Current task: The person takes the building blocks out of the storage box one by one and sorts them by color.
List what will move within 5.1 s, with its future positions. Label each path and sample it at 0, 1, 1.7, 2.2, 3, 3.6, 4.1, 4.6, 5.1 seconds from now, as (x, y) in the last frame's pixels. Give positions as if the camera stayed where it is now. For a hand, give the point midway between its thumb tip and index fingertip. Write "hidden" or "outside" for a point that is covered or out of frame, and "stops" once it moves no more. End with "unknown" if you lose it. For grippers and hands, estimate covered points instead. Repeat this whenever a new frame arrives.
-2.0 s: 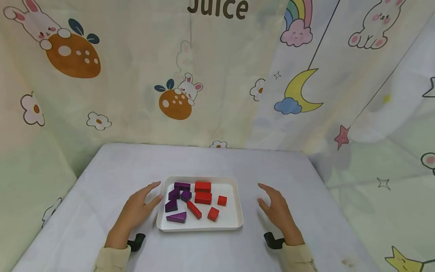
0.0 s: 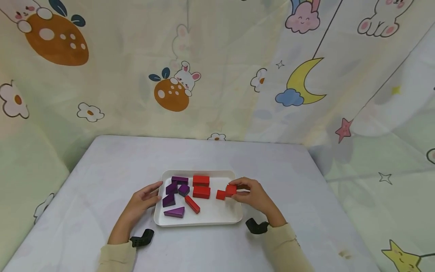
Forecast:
red cube: (231, 190) (245, 174) stops
small red cube: (221, 195) (221, 195) (221, 195) (221, 195) (220, 193) (236, 177) (255, 169) (257, 173) (257, 174)
right hand: (233, 192) (247, 175) (248, 173) (231, 178) (222, 194) (240, 176) (260, 167) (262, 170) (262, 167)

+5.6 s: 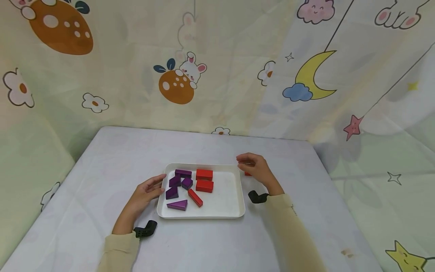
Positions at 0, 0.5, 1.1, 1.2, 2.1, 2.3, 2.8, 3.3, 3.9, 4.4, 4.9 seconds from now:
red arch block: (205, 175) (205, 175) (204, 174) (204, 174) (228, 166) (236, 165) (260, 163) (276, 164) (277, 169) stops
right hand: (239, 163) (217, 170) (210, 175) (209, 176) (234, 166) (243, 165) (267, 163) (282, 165) (283, 169) (285, 164) (268, 157)

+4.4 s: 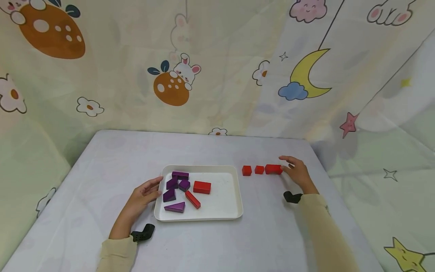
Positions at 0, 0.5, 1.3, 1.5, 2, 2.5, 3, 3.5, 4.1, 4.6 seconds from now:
red rectangular block: (202, 187) (202, 187) (202, 187) (202, 187) (202, 187) (205, 186) (222, 175) (246, 166) (278, 163) (292, 164)
right hand: (282, 163) (265, 157) (223, 169) (217, 177) (208, 189) (210, 186) (228, 175) (253, 165) (286, 162) (299, 163)

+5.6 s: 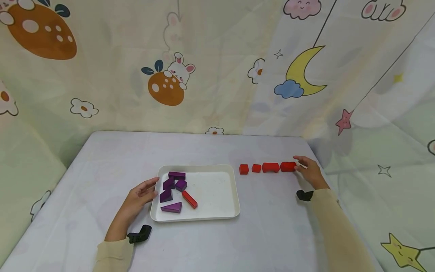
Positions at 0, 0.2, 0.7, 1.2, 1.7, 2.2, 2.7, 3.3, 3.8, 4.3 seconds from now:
slim red bar block: (190, 199) (190, 199) (190, 199) (190, 199) (190, 199) (190, 199) (194, 198) (226, 178) (259, 171) (288, 167)
right hand: (297, 163) (295, 159) (271, 161) (237, 170) (206, 187) (192, 200) (194, 199) (227, 178) (260, 169) (289, 166)

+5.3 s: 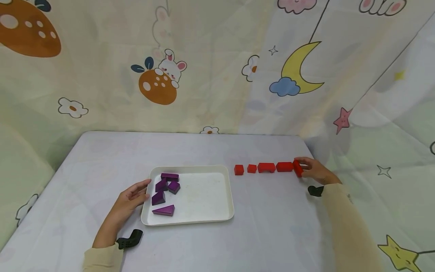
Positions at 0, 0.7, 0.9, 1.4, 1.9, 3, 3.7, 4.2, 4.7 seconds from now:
purple bar block: (170, 177) (170, 177) (170, 177) (170, 177) (170, 177) (170, 177) (174, 177) (199, 173) (224, 174)
right hand: (300, 167) (303, 162) (294, 157) (261, 157) (224, 164) (179, 176) (182, 177) (207, 172) (235, 173)

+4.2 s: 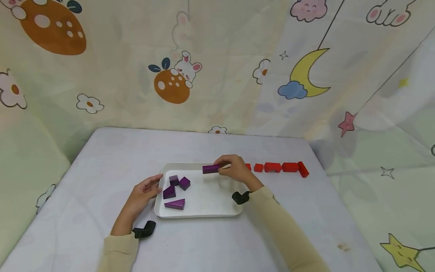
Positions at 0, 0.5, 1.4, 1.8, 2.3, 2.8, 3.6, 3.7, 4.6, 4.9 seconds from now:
purple bar block: (211, 168) (237, 170) (250, 178) stops
purple cube: (184, 183) (184, 183) (184, 183) (184, 183) (184, 183) (184, 183) (185, 183) (184, 183) (211, 170) (232, 168)
right hand: (218, 169) (244, 170) (257, 179) (257, 174) (232, 169) (204, 171) (187, 182) (187, 183) (213, 170) (234, 169)

